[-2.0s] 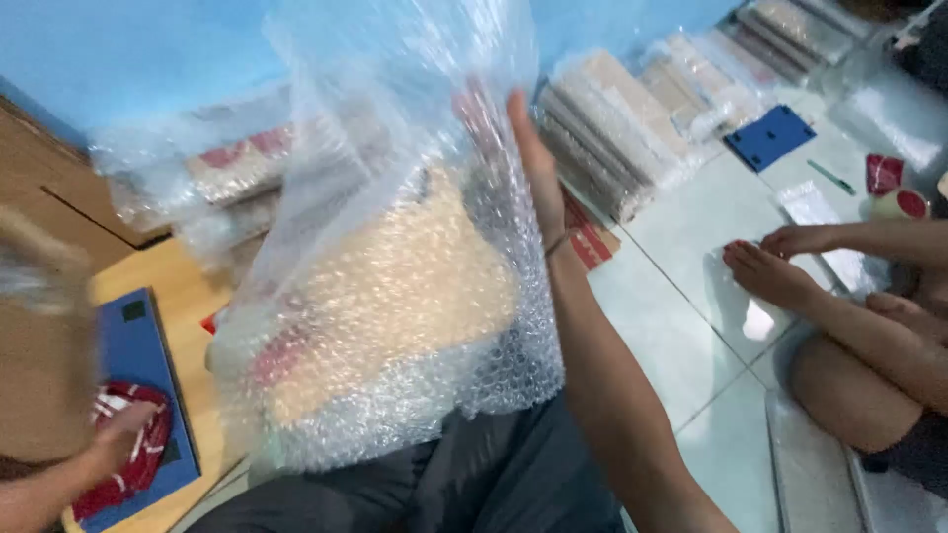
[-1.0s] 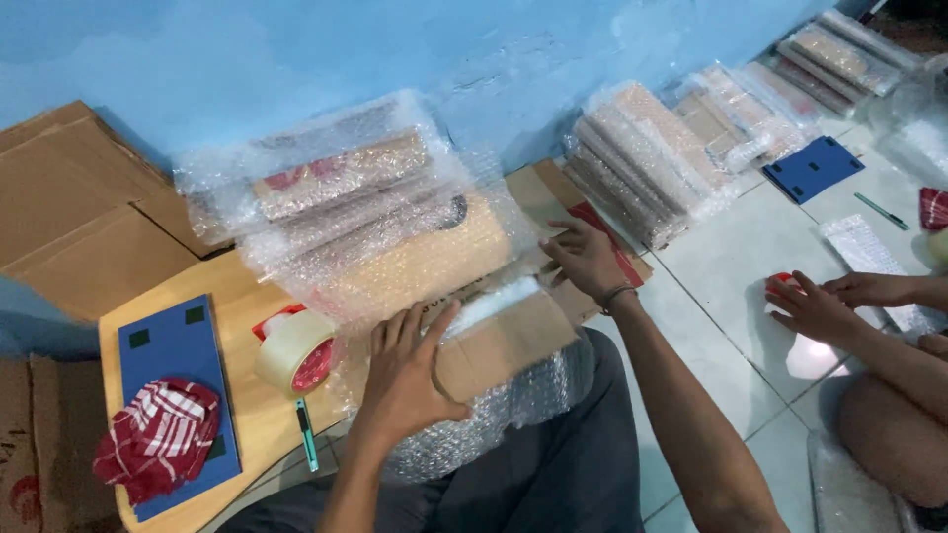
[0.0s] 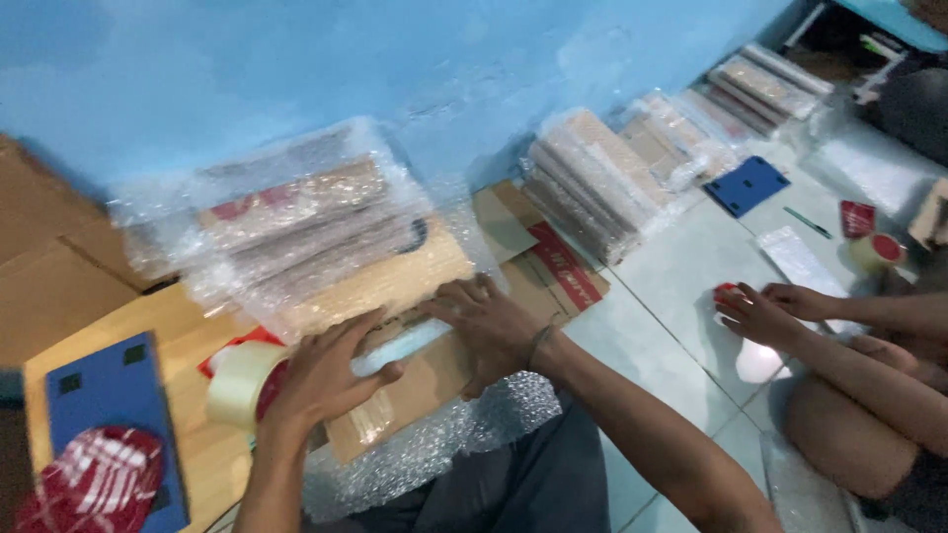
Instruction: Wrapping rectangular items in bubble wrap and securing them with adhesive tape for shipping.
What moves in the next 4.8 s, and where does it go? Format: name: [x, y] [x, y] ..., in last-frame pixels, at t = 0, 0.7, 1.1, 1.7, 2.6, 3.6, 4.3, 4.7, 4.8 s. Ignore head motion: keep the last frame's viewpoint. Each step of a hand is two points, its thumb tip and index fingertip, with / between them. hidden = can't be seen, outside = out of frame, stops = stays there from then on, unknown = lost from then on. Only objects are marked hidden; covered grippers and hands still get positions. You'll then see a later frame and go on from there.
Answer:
clear bubble wrap sheet: [415, 348] [397, 339] [396, 335] [393, 336] [400, 338] [384, 314] [382, 317] stops
left hand: [403, 362]/[380, 314] [366, 330]/[377, 326] [411, 398]/[374, 337] [399, 383]/[365, 326] [357, 356]/[336, 326] [381, 433]/[369, 436] [361, 423]/[356, 417] [421, 458]/[408, 451] [411, 445]/[396, 434]
right hand: [471, 394]/[424, 310] [467, 400]/[430, 305] [448, 396]/[427, 299] [471, 402]/[452, 379] [480, 388]/[475, 389] [489, 358]/[484, 346] [446, 402]/[457, 390] [444, 383]/[458, 377] [444, 385]/[457, 378]

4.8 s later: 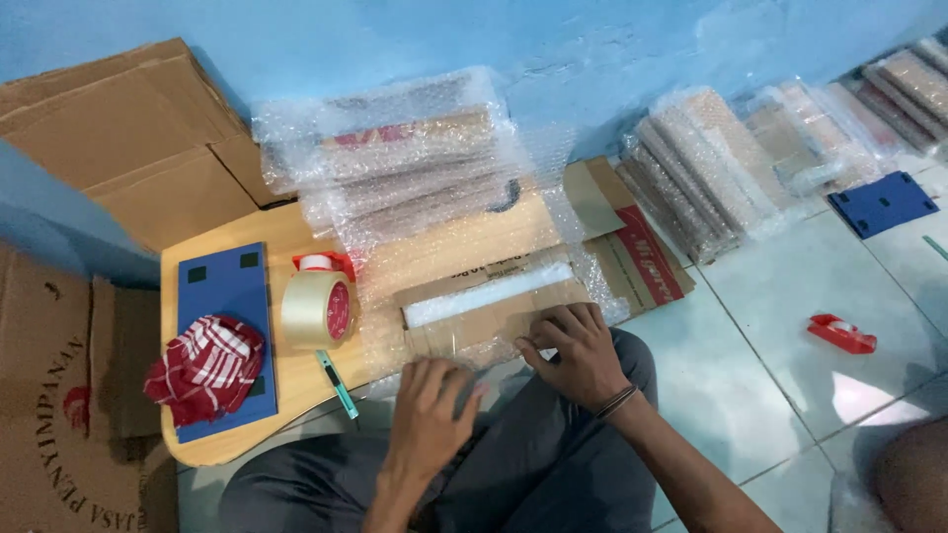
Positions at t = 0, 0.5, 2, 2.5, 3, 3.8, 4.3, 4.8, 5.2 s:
flat cardboard package with white strip: [492, 308] [489, 309] [478, 316] [476, 313] [472, 316] stops
large roll of packing tape: [318, 309] [318, 309] [234, 245] [260, 240] stops
small red tape dispenser: [323, 264] [323, 264] [323, 264] [323, 264] [328, 270] [482, 309] stops
left hand: [483, 390]/[471, 377] [477, 377]/[468, 354] [232, 252]/[199, 257] [247, 243]/[219, 243] [327, 290]/[316, 231] [492, 332]/[463, 286] [498, 333]/[474, 286] [491, 332]/[474, 290] [486, 332]/[469, 296]
right hand: [522, 342]/[536, 338] [509, 345]/[538, 333] [505, 347]/[538, 342] [507, 352]/[538, 341] [508, 350]/[537, 341] [551, 317]/[551, 309] [503, 309]/[509, 300] [505, 308]/[511, 314] [531, 303]/[524, 301]

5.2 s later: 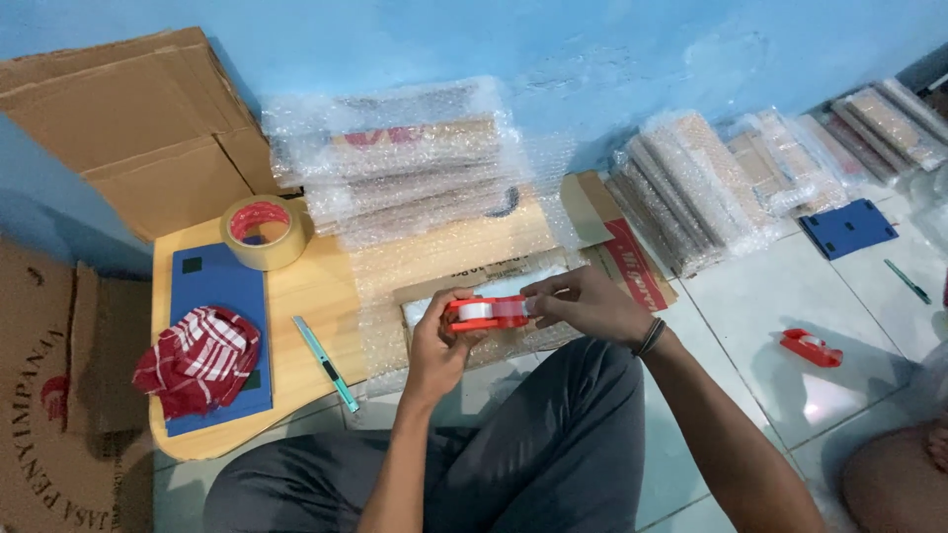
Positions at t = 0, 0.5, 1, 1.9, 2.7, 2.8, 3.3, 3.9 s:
flat cardboard package with white strip: [489, 308] [489, 308] [489, 308] [489, 308] [504, 315] [505, 312] [500, 312] [509, 309]
small red tape dispenser: [486, 312] [490, 314] [490, 317] [487, 316] [472, 304] [460, 295] [323, 310] [330, 307]
left hand: [489, 332]/[473, 297] [490, 338]/[473, 302] [490, 339]/[473, 304] [486, 338]/[468, 301] [475, 321]/[450, 287] [470, 314]/[438, 281] [339, 327]/[296, 299] [508, 300]/[513, 295]
right hand: [536, 304]/[528, 304] [535, 305]/[531, 320] [531, 306]/[532, 317] [534, 301]/[546, 312] [516, 349]/[526, 287] [515, 348]/[528, 289] [514, 343]/[525, 284] [509, 351]/[516, 289]

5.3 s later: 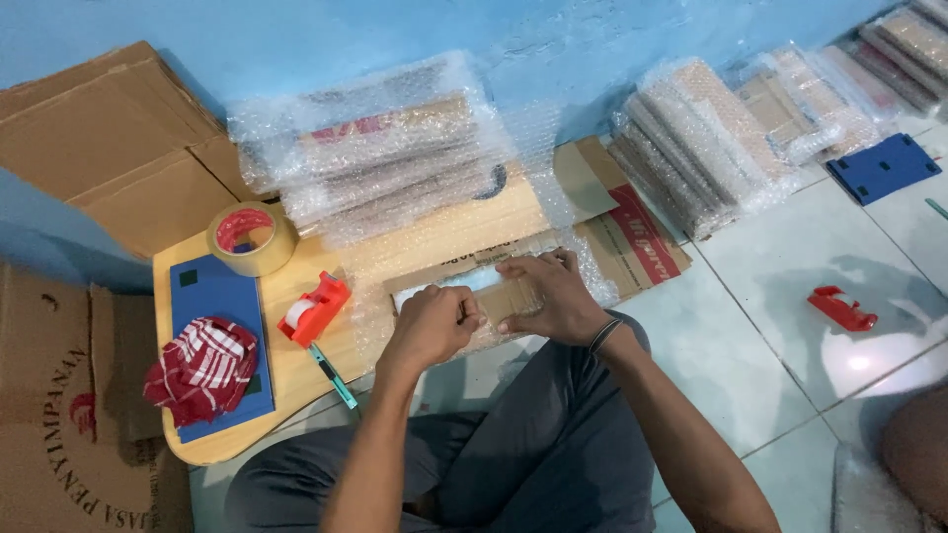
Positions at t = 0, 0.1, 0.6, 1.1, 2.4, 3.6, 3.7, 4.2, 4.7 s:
clear bubble wrap sheet: [459, 249] [458, 249] [459, 249] [461, 251] [451, 254] [451, 283] stops
flat cardboard package with white strip: [478, 293] [478, 293] [477, 293] [479, 294] [472, 297] [479, 340] stops
left hand: [471, 322]/[467, 331] [471, 321]/[467, 331] [471, 320]/[469, 324] [462, 313]/[460, 308] [484, 356]/[481, 320] [447, 405]/[478, 360] [459, 412]/[475, 357] [368, 215]/[317, 157] [331, 215]/[333, 210]
right hand: [498, 334]/[503, 270] [498, 335]/[502, 270] [475, 334]/[489, 268] [485, 331]/[485, 262] [500, 285]/[493, 258] [572, 375]/[525, 326] [573, 378]/[524, 328] [560, 371]/[526, 335] [556, 367]/[524, 333]

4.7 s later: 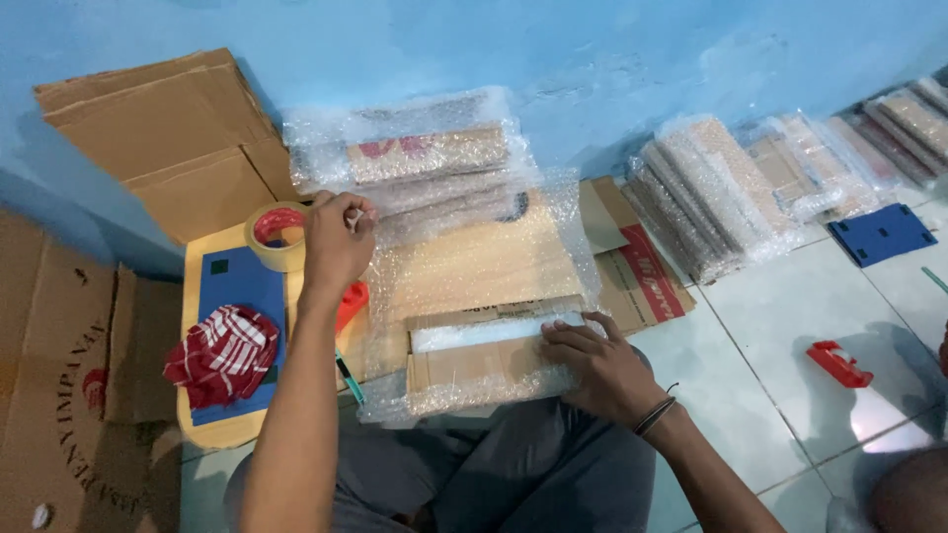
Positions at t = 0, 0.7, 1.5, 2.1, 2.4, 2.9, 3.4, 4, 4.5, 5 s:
clear bubble wrap sheet: [477, 293] [480, 279] [501, 345] [502, 340] [495, 339] [495, 331] [494, 326] [506, 338] [506, 329] [491, 299]
flat cardboard package with white strip: [496, 355] [492, 344] [494, 323] [499, 321] [498, 325] [495, 324] [494, 326] [506, 338] [506, 332] [492, 310]
left hand: [369, 222]/[371, 217] [392, 216]/[391, 207] [384, 434]/[402, 418] [470, 367]/[461, 343] [499, 358]/[496, 320] [501, 363]/[497, 321] [476, 364]/[492, 332] [464, 369]/[492, 332] [469, 335]/[473, 310] [456, 301]/[468, 260]
right hand: [567, 391]/[539, 354] [561, 381]/[538, 343] [548, 356]/[543, 314] [624, 359]/[627, 331] [597, 341]/[609, 310] [512, 373]/[510, 308] [523, 360]/[510, 316] [555, 361]/[533, 326] [554, 337]/[552, 309] [525, 301]/[513, 256]

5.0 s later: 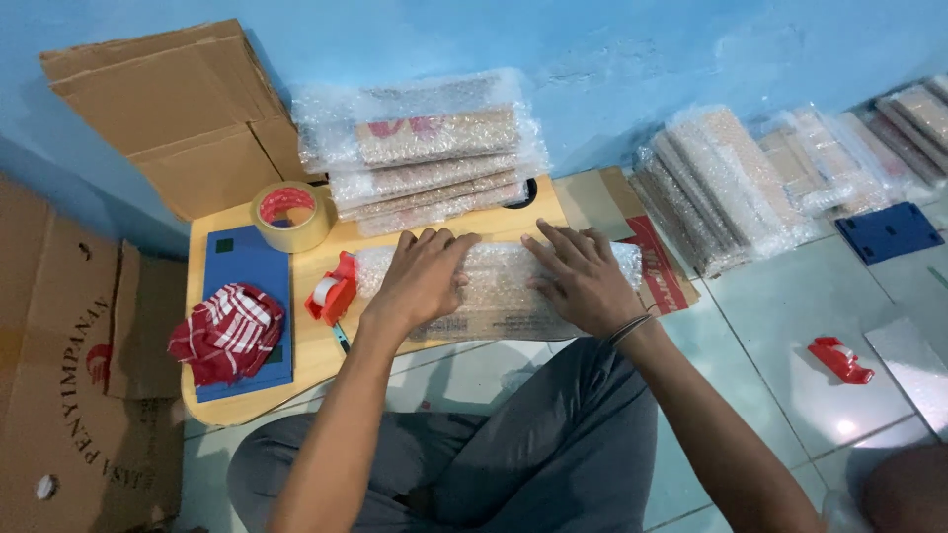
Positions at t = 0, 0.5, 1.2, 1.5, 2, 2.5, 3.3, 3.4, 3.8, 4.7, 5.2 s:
small red tape dispenser: [332, 290] [332, 290] [332, 290] [332, 290] [332, 290] [343, 283] [490, 258] [487, 259] [480, 265] [491, 264] [494, 265]
left hand: [463, 281]/[475, 241] [455, 277]/[480, 248] [498, 308]/[470, 271] [497, 308]/[472, 273] [468, 309]/[453, 274] [358, 303]/[328, 276] [489, 280]/[482, 239] [490, 282]/[485, 242] [482, 284]/[488, 251] [487, 284]/[484, 249] [492, 286]/[484, 249]
right hand: [531, 284]/[521, 238] [514, 285]/[511, 250] [510, 302]/[517, 268] [504, 307]/[516, 269] [503, 308]/[515, 269] [502, 308]/[513, 269] [520, 291]/[521, 262] [535, 266]/[532, 245] [515, 263]/[515, 263] [544, 259]/[542, 272] [539, 262]/[539, 278]

